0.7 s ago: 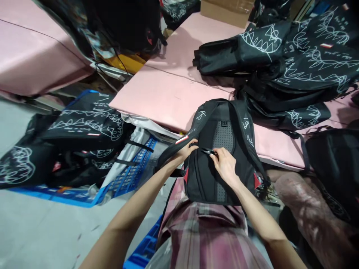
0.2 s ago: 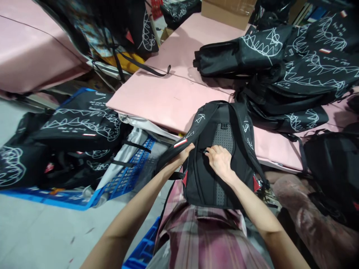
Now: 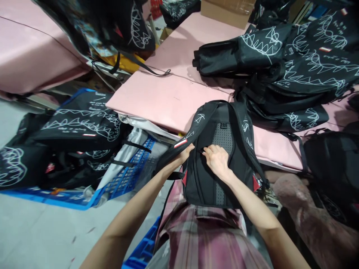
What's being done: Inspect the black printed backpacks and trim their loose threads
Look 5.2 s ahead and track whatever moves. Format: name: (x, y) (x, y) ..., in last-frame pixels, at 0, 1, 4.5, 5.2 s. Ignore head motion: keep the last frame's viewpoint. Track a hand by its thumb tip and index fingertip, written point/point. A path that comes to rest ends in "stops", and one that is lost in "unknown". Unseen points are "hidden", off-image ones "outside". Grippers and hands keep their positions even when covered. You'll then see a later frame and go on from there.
black backpack with white print: (219, 155) (220, 155) (234, 157) (228, 164)
small black thread snips: (204, 152) (207, 144) (285, 150) (279, 155)
left hand: (193, 145)/(191, 150) (197, 138)/(196, 140) (259, 99)/(250, 104) (191, 135)/(187, 128)
right hand: (204, 152)/(204, 150) (209, 144)/(208, 142) (275, 149)/(269, 150) (268, 155)/(265, 157)

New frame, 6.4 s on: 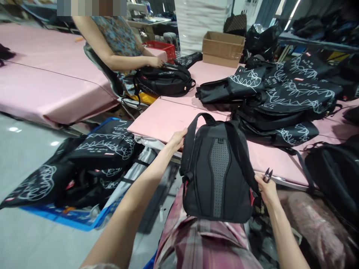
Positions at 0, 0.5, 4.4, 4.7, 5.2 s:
black backpack with white print: (218, 172) (217, 170) (97, 164) stops
black backpack with white print: (296, 101) (296, 101) (204, 171) stops
small black thread snips: (268, 176) (265, 181) (236, 186) (230, 180) (230, 182)
right hand: (254, 176)/(254, 175) (254, 182)/(255, 178) (234, 187)/(235, 178) (228, 182)/(229, 175) (230, 185)/(229, 183)

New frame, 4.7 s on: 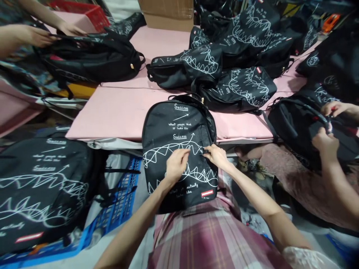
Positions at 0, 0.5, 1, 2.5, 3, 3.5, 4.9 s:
black backpack with white print: (179, 153) (181, 154) (182, 151) (182, 157) (179, 158) (183, 150) (190, 152)
small black thread snips: (206, 152) (205, 155) hidden hidden hidden hidden (239, 155)
left hand: (185, 154)/(188, 151) (201, 144)/(197, 147) (200, 147)/(197, 152) (200, 159)/(199, 163) (198, 157)/(197, 162) (198, 154)/(194, 160) (169, 191)/(171, 195)
right hand: (204, 155)/(204, 149) (205, 157)/(204, 155) (222, 150)/(220, 151) unknown

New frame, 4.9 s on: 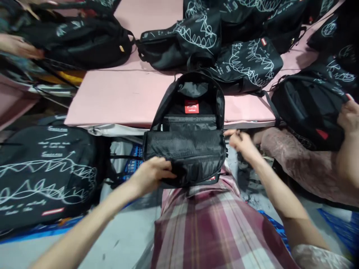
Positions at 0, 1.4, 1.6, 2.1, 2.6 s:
small black thread snips: (238, 134) hidden (212, 181) (206, 183) (227, 145)

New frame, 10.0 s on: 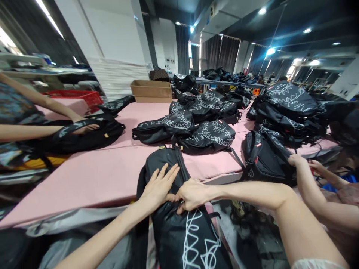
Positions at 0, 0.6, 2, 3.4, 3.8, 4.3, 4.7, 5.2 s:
black backpack with white print: (177, 217) (172, 225) (189, 191) (169, 200) (161, 207) (163, 207) (166, 204) (166, 199)
small black thread snips: (187, 197) (186, 202) (197, 245) (199, 213) (185, 219) (180, 218) (188, 225) hidden
left hand: (168, 193)/(179, 171) (161, 206)/(164, 234) (192, 244)/(188, 246) (140, 202)/(141, 202) (165, 200)/(172, 179) (171, 191)/(182, 172) (164, 223)/(164, 238) (181, 236)/(170, 248)
right hand: (176, 215)/(181, 206) (175, 216)/(185, 212) (202, 235)/(191, 240) (195, 206)/(188, 199) (187, 214)/(175, 210) (173, 223)/(178, 225) (181, 225)/(179, 230) (189, 244)/(182, 243)

